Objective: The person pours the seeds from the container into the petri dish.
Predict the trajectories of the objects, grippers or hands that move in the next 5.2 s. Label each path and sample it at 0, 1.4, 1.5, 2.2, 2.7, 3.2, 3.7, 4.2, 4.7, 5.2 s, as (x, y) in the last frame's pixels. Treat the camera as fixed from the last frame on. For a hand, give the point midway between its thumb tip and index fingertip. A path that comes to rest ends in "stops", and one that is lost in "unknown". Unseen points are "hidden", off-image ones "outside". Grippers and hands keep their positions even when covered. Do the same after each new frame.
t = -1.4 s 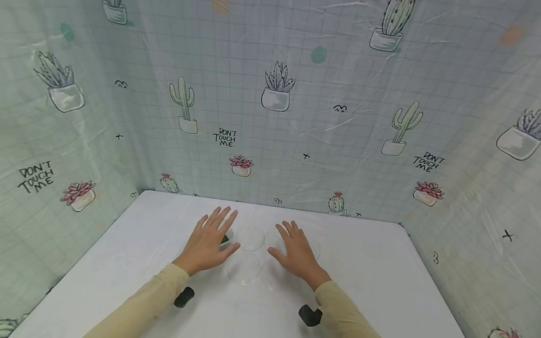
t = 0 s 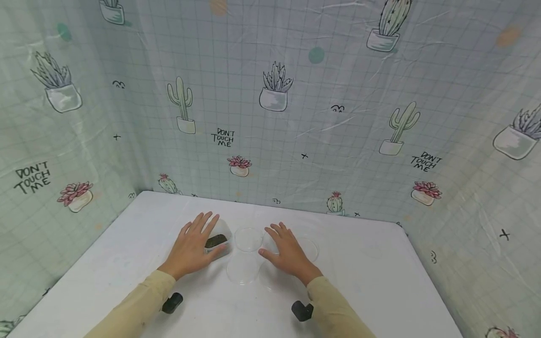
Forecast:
pile of dark green seeds: (216, 241) (216, 241) (216, 241) (216, 241) (216, 241) (217, 243) (214, 241) (216, 237) (220, 234) (223, 233)
left hand: (219, 232) (215, 233) (214, 233) (210, 235) (209, 236) (209, 237) (207, 236) (209, 232) (213, 230) (217, 228)

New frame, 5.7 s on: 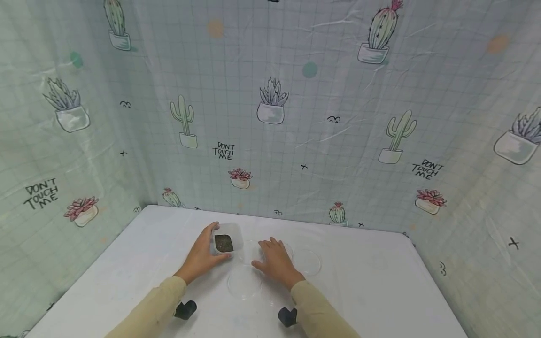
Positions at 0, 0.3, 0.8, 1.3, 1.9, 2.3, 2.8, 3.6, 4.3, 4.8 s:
clear square plastic container: (227, 240) (228, 241) (231, 242) (233, 243) (235, 239) (236, 239) (238, 240) (240, 241) stops
left hand: (221, 239) (224, 240) (227, 240) (229, 240) (232, 237) (232, 236) (235, 238) (238, 239) stops

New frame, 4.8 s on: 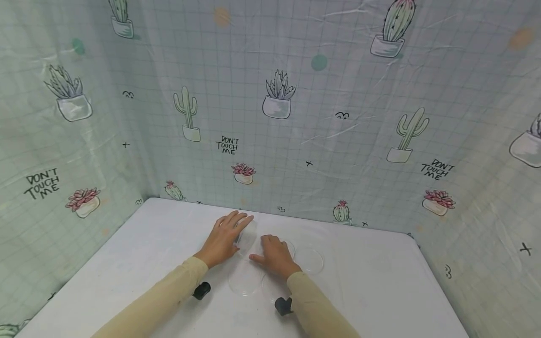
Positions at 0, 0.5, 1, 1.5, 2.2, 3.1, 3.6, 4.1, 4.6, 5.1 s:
pile of dark green seeds: hidden hidden hidden (243, 240) (243, 240) (244, 240) (246, 246) stops

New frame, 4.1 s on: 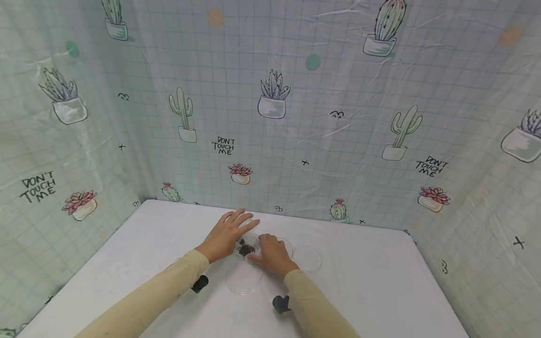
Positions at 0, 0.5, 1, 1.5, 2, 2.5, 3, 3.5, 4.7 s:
clear square plastic container: (246, 234) (246, 234) (244, 232) (241, 231) (234, 229) (227, 228) (220, 228) (217, 231) (217, 233)
left hand: (245, 230) (245, 231) (243, 230) (237, 228) (230, 227) (222, 227) (215, 227) (210, 230) (222, 233)

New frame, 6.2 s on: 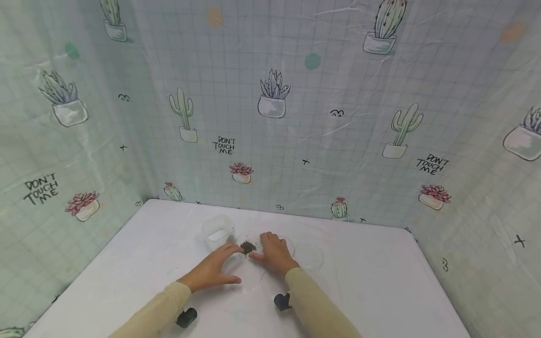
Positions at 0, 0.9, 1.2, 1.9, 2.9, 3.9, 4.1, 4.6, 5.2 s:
clear round petri dish lid: (244, 276) (244, 276) (244, 276) (239, 273) (243, 255) (248, 250) stops
left hand: (240, 267) (243, 278) (243, 280) (238, 273) (241, 258) (249, 254) stops
right hand: (253, 247) (253, 246) (253, 247) (254, 246) (253, 250) (267, 248) (269, 248) (275, 248) (278, 252)

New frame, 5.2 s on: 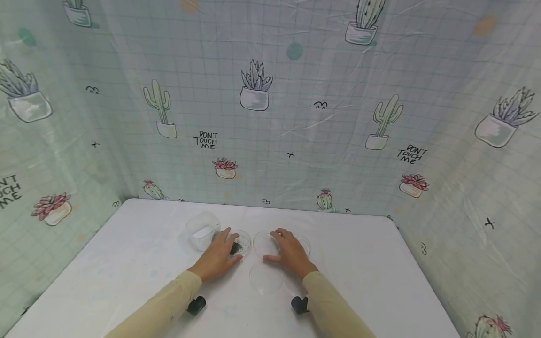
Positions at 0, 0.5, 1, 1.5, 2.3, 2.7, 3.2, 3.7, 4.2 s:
left hand: (237, 248) (237, 248) (237, 246) (232, 241) (217, 231) (210, 227) (202, 227) (194, 230) (195, 231)

